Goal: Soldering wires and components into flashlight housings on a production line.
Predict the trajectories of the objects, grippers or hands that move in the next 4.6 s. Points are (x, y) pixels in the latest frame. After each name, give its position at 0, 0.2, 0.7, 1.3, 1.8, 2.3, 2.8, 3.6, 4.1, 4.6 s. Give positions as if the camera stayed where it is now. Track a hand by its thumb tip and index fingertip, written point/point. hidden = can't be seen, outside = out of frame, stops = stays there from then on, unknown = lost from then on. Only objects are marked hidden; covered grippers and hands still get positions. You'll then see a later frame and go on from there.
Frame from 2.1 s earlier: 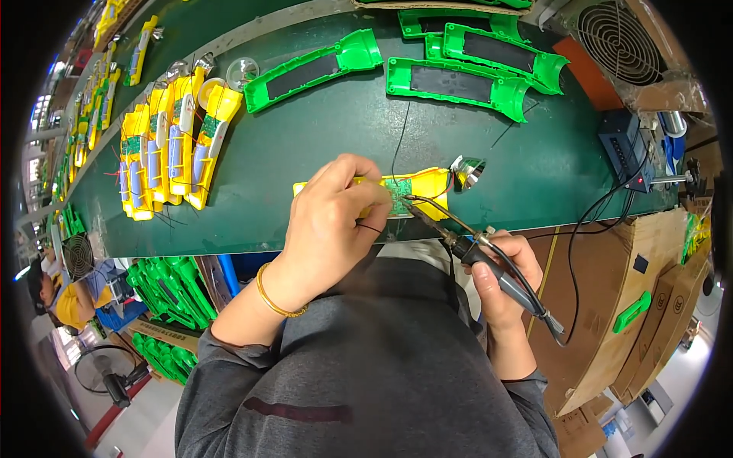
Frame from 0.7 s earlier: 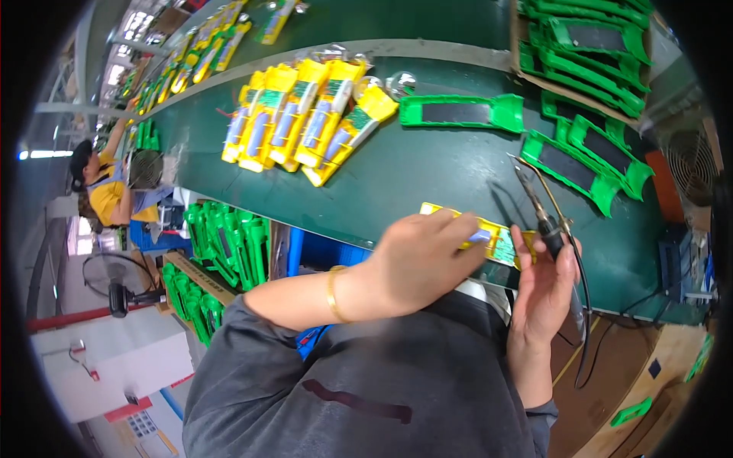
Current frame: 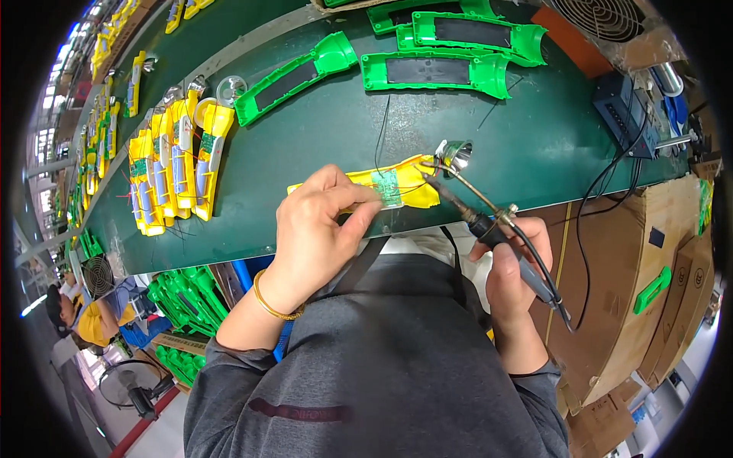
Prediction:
soldering iron with solder feed tube: (495, 237) (489, 239) (493, 232) (494, 227) (492, 229) (493, 228) (493, 230) (538, 178) (535, 111) (478, 51)
yellow flashlight housing with battery and circuit board: (376, 189) (378, 184) (378, 185) (379, 185) (386, 187) (386, 183) (386, 186) (386, 186) (355, 205) (355, 205)
green flashlight shell with solar panel: (295, 78) (295, 78) (295, 78) (295, 78) (295, 78) (295, 78) (295, 78) (295, 78) (297, 80) (324, 157)
left hand: (368, 206)/(369, 197) (367, 201)/(370, 192) (370, 208)/(371, 201) (373, 205)/(373, 200) (370, 201)/(368, 200) (368, 200)/(364, 202) (370, 201)/(365, 204) (380, 202)/(374, 205) (294, 111)/(292, 98) (309, 175)/(302, 174)
right hand: (501, 249)/(504, 225) (492, 250)/(497, 232) (498, 241)/(503, 224) (495, 237)/(506, 223) (490, 239)/(501, 226) (485, 242)/(498, 224) (480, 241)/(491, 220) (558, 182)/(545, 175) (566, 130)/(558, 123) (503, 55)/(479, 59)

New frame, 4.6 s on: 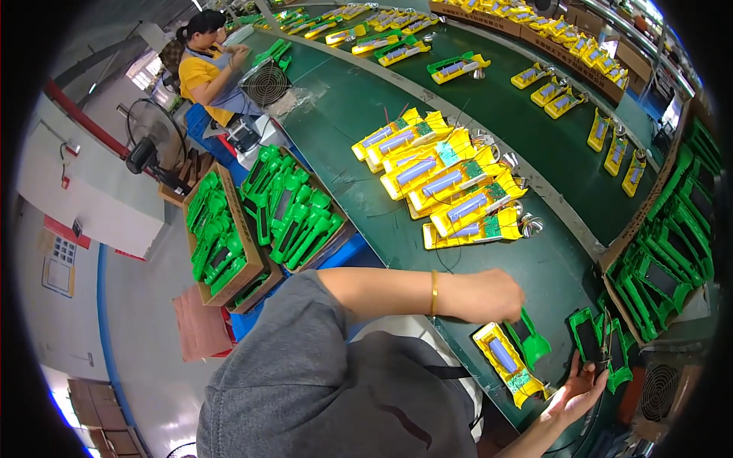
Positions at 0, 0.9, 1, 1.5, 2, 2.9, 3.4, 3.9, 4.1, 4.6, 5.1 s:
soldering iron with solder feed tube: (604, 361) (592, 398) (586, 394) (582, 397) (582, 394) (571, 397) (569, 398) (566, 391) (558, 395) (549, 399) (544, 396)
green flashlight shell with solar panel: (523, 332) (543, 372) (549, 359) (537, 364) (536, 364) (535, 365) (536, 358) (537, 367) (537, 363) (533, 358) (533, 358)
left hand: (500, 321)/(498, 315) (530, 363)/(534, 359) (523, 349)/(529, 345) (527, 342)/(534, 338) (530, 343)/(533, 338) (526, 346)/(527, 343) (516, 329)/(518, 329) (512, 346)/(515, 343) (499, 338)/(503, 339) (513, 335)/(509, 337) (513, 333)/(511, 333)
right hand: (607, 374)/(599, 364) (593, 418)/(590, 404) (590, 407)/(591, 396) (587, 408)/(584, 395) (586, 405)/(579, 394) (575, 414)/(576, 401) (576, 407)/(574, 402) (573, 397)/(568, 392) (563, 407)/(569, 399) (549, 398)/(553, 396) (538, 392)/(545, 389)

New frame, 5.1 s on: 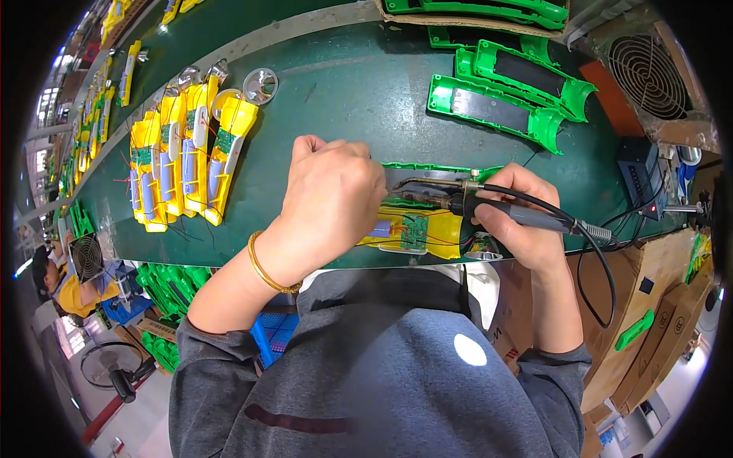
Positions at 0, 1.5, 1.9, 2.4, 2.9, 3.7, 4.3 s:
soldering iron with solder feed tube: (493, 210) (493, 201) (490, 199) (491, 200) (488, 200) (544, 220) (534, 209)
right hand: (478, 213)/(487, 201) (486, 201)/(491, 193) (479, 203)/(485, 192) (484, 199)/(490, 192) (482, 201)/(488, 193) (564, 229)/(553, 216) (550, 214)/(541, 201)

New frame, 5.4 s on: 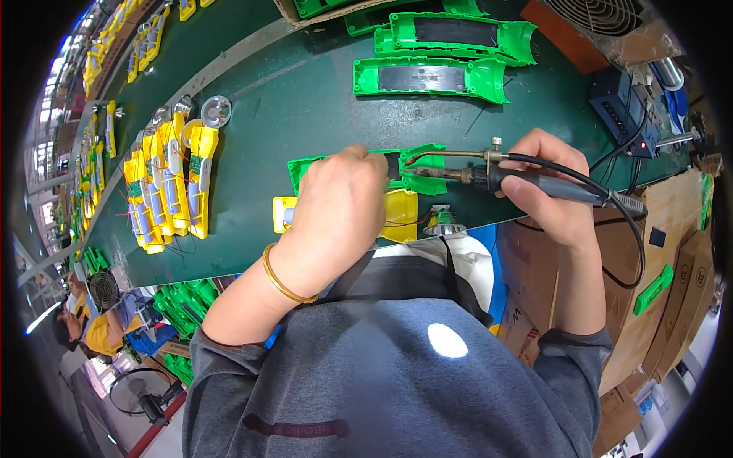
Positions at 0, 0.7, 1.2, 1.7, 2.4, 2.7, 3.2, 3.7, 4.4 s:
soldering iron with solder feed tube: (510, 181) (493, 169) (490, 164) (494, 157) (518, 155) (484, 143) (521, 142) (518, 145) (498, 139)
yellow flashlight housing with battery and circuit board: (387, 215) (387, 215) (387, 215) (387, 215) (387, 215) (387, 215) (387, 215) (387, 215) (342, 214)
left hand: (366, 184)/(367, 183) (365, 185)/(369, 181) (366, 183)/(369, 182) (369, 180)/(368, 180) (372, 175)/(369, 176) (371, 175)/(370, 174) (376, 180)/(372, 179) (270, 184)/(298, 161) (292, 189)/(303, 182)
right hand: (509, 181)/(513, 167) (477, 179)/(488, 165) (475, 173)/(486, 159) (478, 169)/(489, 156) (545, 158)/(526, 147) (514, 147)/(490, 137) (548, 147)/(521, 139) (543, 154)/(524, 136) (524, 144)/(505, 131)

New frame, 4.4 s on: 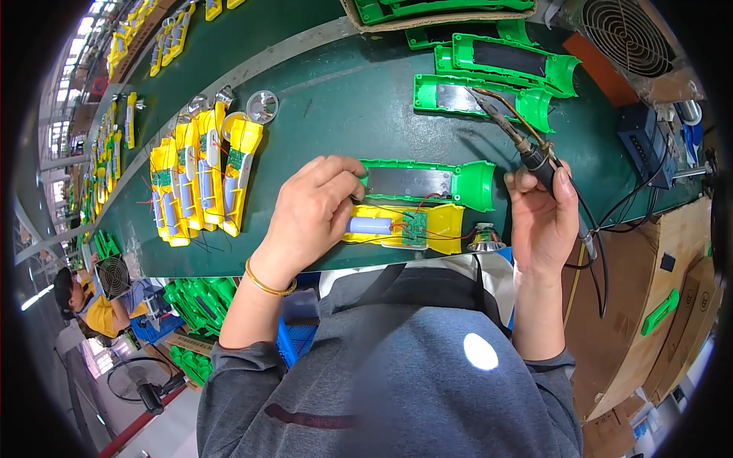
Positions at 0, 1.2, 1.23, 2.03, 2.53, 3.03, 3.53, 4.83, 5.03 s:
soldering iron with solder feed tube: (542, 167) (595, 170) (593, 174) (617, 187) (591, 188) (597, 188) (594, 183) (487, 166) (481, 166)
yellow flashlight housing with battery and circuit board: (392, 227) (190, 48) (194, 51) (192, 71) stops
green flashlight shell with solar panel: (419, 183) (177, 42) (183, 45) (182, 65) stops
yellow flashlight housing with battery and circuit board: hidden outside outside outside outside outside (168, 171) (418, 193) (429, 196)
yellow flashlight housing with battery and circuit board: hidden outside outside outside outside (169, 24) (152, 183) (199, 170) (199, 170)
left hand: (341, 198)/(354, 192) (192, 72)/(175, 52) (192, 75)/(176, 56) outside outside (205, 4)/(202, 28) (179, 214)/(172, 211) (398, 206)/(399, 180) (421, 206)/(426, 191)
right hand: (564, 174)/(548, 161) (619, 189)/(600, 184) (615, 189)/(597, 183) (637, 199)/(624, 193) (611, 194)/(604, 186) (616, 199)/(598, 200) (612, 194)/(595, 197) (509, 166)/(499, 164) (505, 169)/(495, 167)

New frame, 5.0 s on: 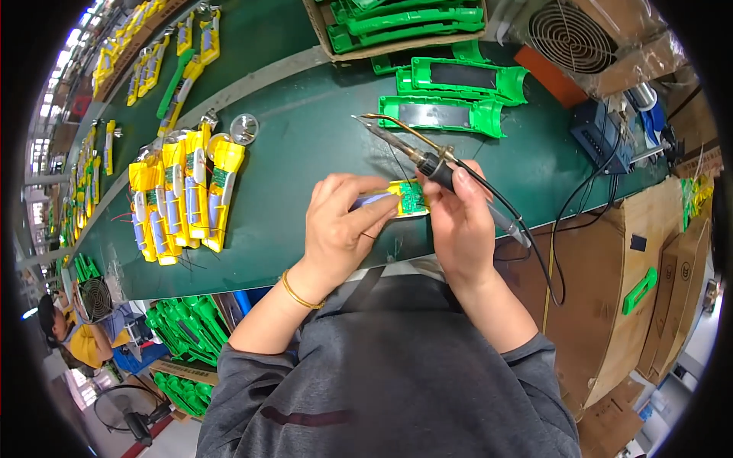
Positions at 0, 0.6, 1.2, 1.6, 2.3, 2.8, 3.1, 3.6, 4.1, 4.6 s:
soldering iron with solder feed tube: (440, 172) (500, 233) (479, 251) (475, 252) (477, 253) (480, 252) (495, 244) (498, 204) (501, 215) (507, 228)
right hand: (460, 172)/(452, 171) (522, 243)/(514, 232) (483, 257)/(493, 251) (476, 260)/(488, 255) (475, 259)/(488, 252) (478, 258)/(490, 250) (503, 251)/(507, 241) (512, 204)/(504, 199) (499, 211)/(494, 203) (523, 231)/(516, 222)

